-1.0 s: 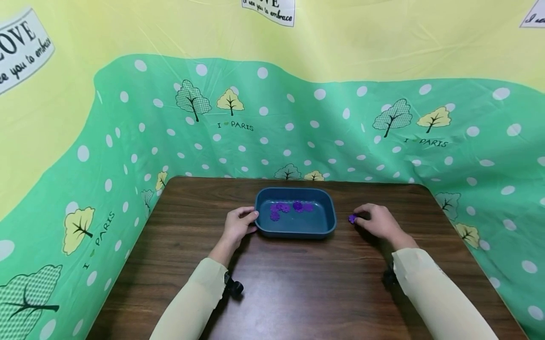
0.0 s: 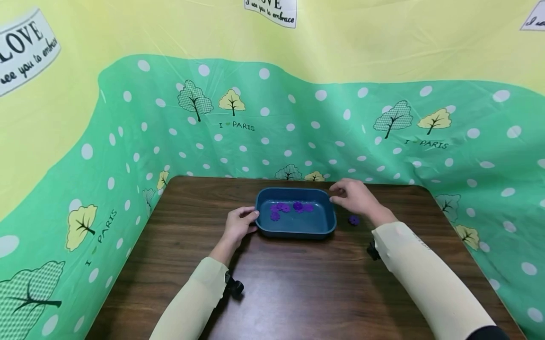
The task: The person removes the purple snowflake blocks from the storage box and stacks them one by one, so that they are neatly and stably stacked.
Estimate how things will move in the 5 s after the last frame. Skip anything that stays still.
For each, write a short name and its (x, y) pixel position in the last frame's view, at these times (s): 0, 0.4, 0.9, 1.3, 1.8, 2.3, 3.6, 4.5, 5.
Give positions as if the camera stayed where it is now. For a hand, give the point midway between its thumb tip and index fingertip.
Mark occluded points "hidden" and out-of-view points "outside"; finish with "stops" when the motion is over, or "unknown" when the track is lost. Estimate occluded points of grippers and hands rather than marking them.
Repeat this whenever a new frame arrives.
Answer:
purple snowflake block: (297, 205) (297, 205) (297, 205) (297, 205) (296, 206) (296, 207) (299, 206) (324, 200) (336, 201)
right hand: (339, 195) (320, 199) (308, 205) (304, 207) (303, 209) (303, 209) (309, 207) (333, 202) (347, 204)

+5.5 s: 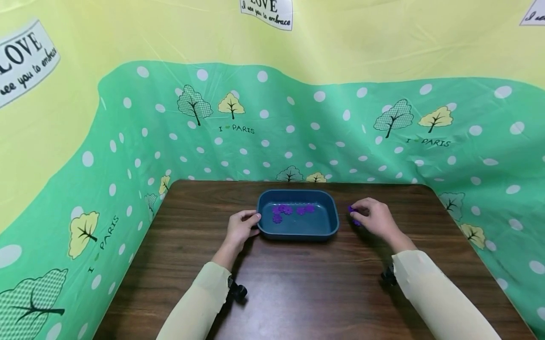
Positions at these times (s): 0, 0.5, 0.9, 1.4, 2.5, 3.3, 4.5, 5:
purple snowflake block: (351, 210) (356, 218) stops
right hand: (362, 211) (368, 219) (368, 222) (367, 223) (367, 222) (367, 212) (318, 204) (307, 211)

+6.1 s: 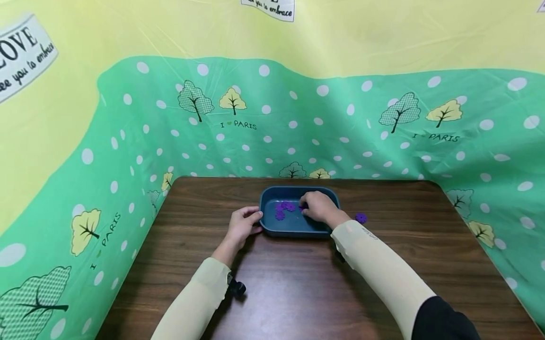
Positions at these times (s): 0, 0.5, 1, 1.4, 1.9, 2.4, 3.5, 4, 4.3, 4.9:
purple snowflake block: (304, 206) (304, 206) (303, 207) (303, 208) (303, 204) (307, 203) (341, 199) (353, 207) (357, 211) (360, 216)
right hand: (308, 209) (309, 210) (309, 211) (309, 209) (309, 206) (314, 205) (350, 201) (364, 208) (367, 212) (371, 218)

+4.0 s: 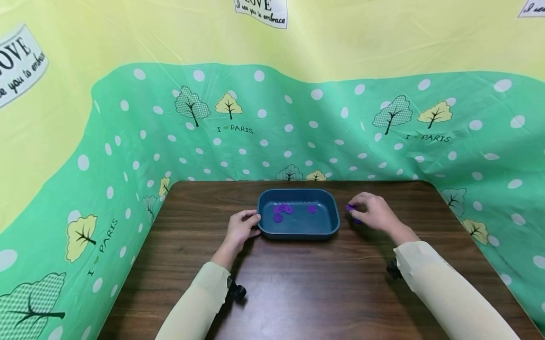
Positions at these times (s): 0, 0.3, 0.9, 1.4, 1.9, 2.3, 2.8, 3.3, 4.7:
purple snowflake block: (349, 208) (354, 212) (357, 217) stops
right hand: (360, 208) (364, 213) (368, 218) (367, 219) (366, 219) (367, 219) (367, 220) (372, 212) (320, 204)

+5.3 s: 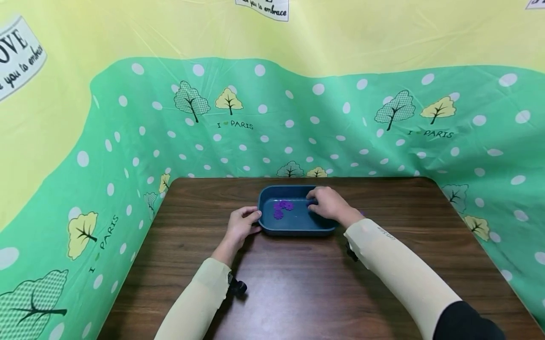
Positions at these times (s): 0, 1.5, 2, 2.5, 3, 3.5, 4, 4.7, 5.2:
purple snowflake block: hidden (310, 205) (309, 204) (309, 205) (311, 203) (318, 199) (329, 198) (349, 202) (357, 209)
right hand: (316, 204) (317, 209) (317, 208) (315, 207) (318, 206) (326, 202) (337, 200) (358, 203) (368, 210)

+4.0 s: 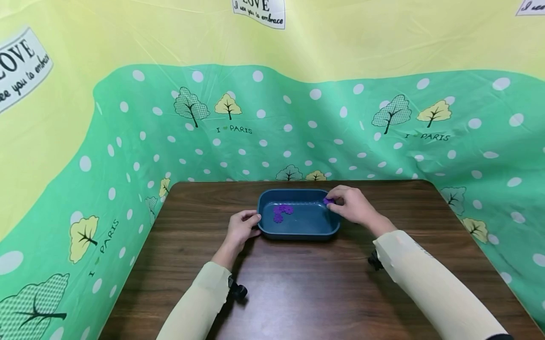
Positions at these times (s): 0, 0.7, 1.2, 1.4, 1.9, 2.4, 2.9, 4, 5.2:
purple snowflake block: (328, 201) (347, 205) (356, 212) (356, 215) (356, 216) (356, 216) hidden (358, 217) (358, 217)
right hand: (335, 203) (357, 206) (367, 213) (368, 215) stops

